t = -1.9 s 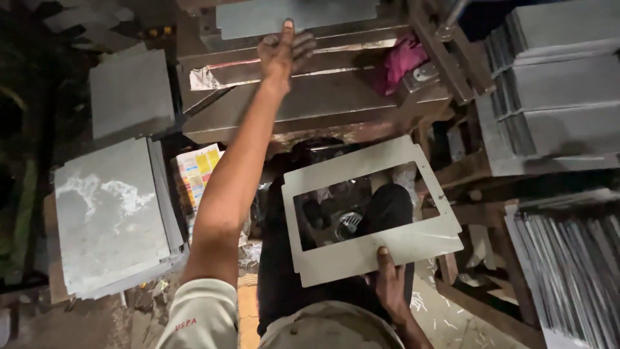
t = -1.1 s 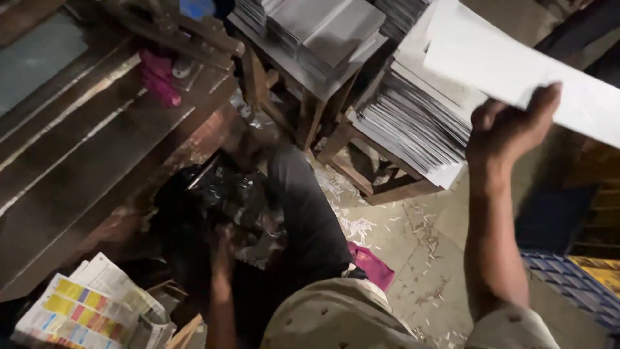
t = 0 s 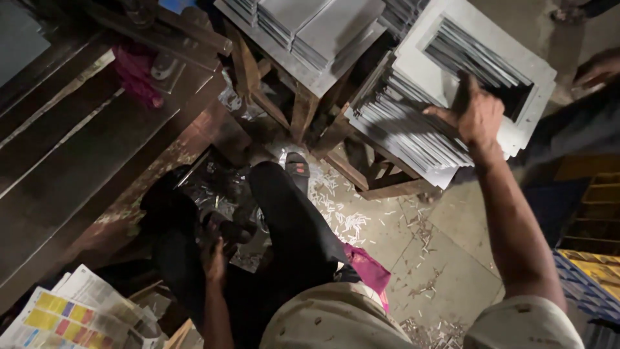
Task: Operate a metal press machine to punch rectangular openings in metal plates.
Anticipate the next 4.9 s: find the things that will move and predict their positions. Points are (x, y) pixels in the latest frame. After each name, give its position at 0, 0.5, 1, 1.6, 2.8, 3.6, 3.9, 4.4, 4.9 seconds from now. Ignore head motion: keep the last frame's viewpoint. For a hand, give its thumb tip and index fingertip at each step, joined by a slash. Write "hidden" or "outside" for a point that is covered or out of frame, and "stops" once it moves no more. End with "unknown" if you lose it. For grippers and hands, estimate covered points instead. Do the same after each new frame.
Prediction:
grey metal plate: (477, 73) (414, 75) stops
grey metal plate: (17, 41) (17, 41) hidden hidden (64, 130) (232, 218) (244, 226) (326, 160) (514, 39)
grey metal plate: outside outside outside outside (27, 338) outside outside outside outside
left hand: (220, 238)/(215, 225) (216, 249)/(216, 240) outside outside outside outside outside (181, 213)/(185, 204) (224, 233)/(220, 232)
right hand: (426, 115)/(466, 75) (317, 165)/(324, 145) (211, 275)/(205, 267) (217, 255)/(213, 247) (128, 204)/(116, 168) (268, 229)/(268, 224) (280, 234)/(278, 225) (375, 194)/(372, 186) (523, 95)/(498, 99)

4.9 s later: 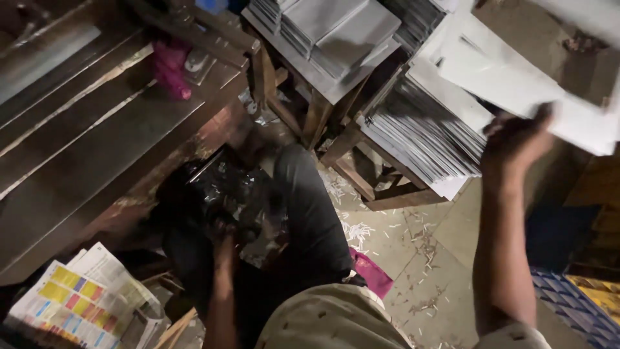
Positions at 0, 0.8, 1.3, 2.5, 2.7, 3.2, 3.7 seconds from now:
grey metal plate: (44, 60) hidden hidden (18, 79) (96, 110) (240, 190) (254, 208)
grey metal plate: hidden outside outside (67, 312) (62, 277) (25, 117) outside
left hand: (231, 226)/(227, 225) outside outside outside (130, 339)/(110, 328) (52, 162)/(70, 157) outside/(23, 108)
right hand: (544, 110)/(518, 112) (227, 257)/(231, 259) (228, 251)/(228, 253) (59, 96)/(67, 122) (178, 144)/(165, 157) (282, 221)/(279, 212) (285, 228)/(283, 243)

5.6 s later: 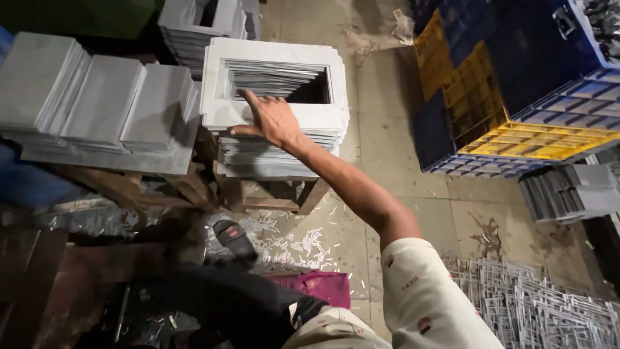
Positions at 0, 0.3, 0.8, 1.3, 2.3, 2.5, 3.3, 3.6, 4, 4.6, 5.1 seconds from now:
grey metal plate: hidden hidden outside outside outside outside (143, 317) (179, 321) (188, 316) (245, 139) (277, 62)
left hand: (179, 341)/(182, 326) (197, 323)/(199, 315) outside outside outside outside outside outside outside outside/(146, 348) (187, 324)/(176, 321)
right hand: (232, 136)/(246, 88) (243, 127)/(261, 93) (161, 308)/(152, 290) outside outside outside (182, 292)/(186, 284) (215, 291)/(220, 285) (241, 292)/(227, 287) (307, 159)/(295, 159) (281, 140)/(281, 139)

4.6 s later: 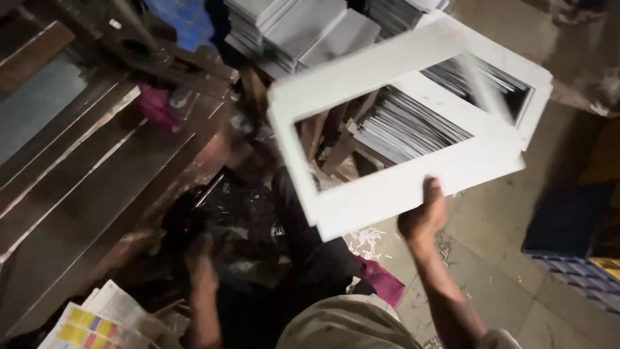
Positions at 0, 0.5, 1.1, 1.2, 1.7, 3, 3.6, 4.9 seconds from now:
grey metal plate: (392, 131) (476, 80) (472, 76) (478, 74) (327, 95) stops
grey metal plate: (34, 109) (34, 109) (34, 109) (34, 109) (34, 109) (146, 224) (139, 272) (149, 260)
left hand: (207, 238)/(206, 233) (238, 237)/(231, 228) (240, 243)/(234, 233) (240, 243)/(234, 232) (249, 238)/(250, 237) (108, 308)/(134, 289) (109, 328)/(130, 320) (106, 346)/(113, 334)
right hand: (439, 185)/(424, 177) (421, 151)/(419, 149) (415, 102)/(459, 72) (418, 98)/(464, 72) (236, 170)/(241, 176) (234, 240)/(234, 233) (162, 231)/(177, 207) (171, 201)/(199, 188)

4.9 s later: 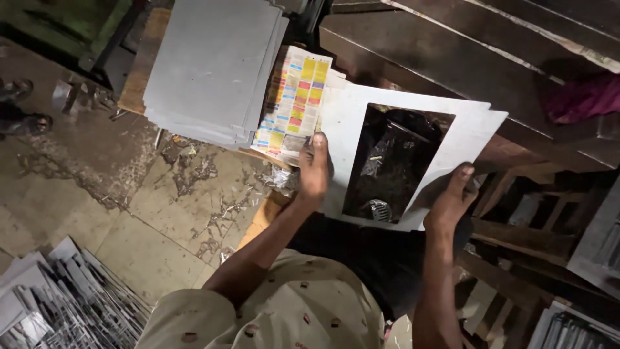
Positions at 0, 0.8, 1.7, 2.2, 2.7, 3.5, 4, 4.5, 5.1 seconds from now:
grey metal plate: (399, 160) (398, 145) (345, 176) (357, 163) (357, 151) (389, 142) (434, 178) (500, 266) outside
left hand: (315, 138)/(318, 133) (340, 143)/(337, 135) (338, 146)/(322, 117) (327, 133)/(304, 104) (318, 134)/(288, 108) (322, 149)/(320, 133) (346, 202)/(350, 197) unknown
right hand: (469, 169)/(471, 177) (427, 165)/(435, 160) (363, 227)/(368, 215) (384, 193)/(394, 173) (377, 169)/(385, 157) (449, 150)/(459, 152) (404, 268)/(480, 244) (447, 329)/(501, 323) unknown

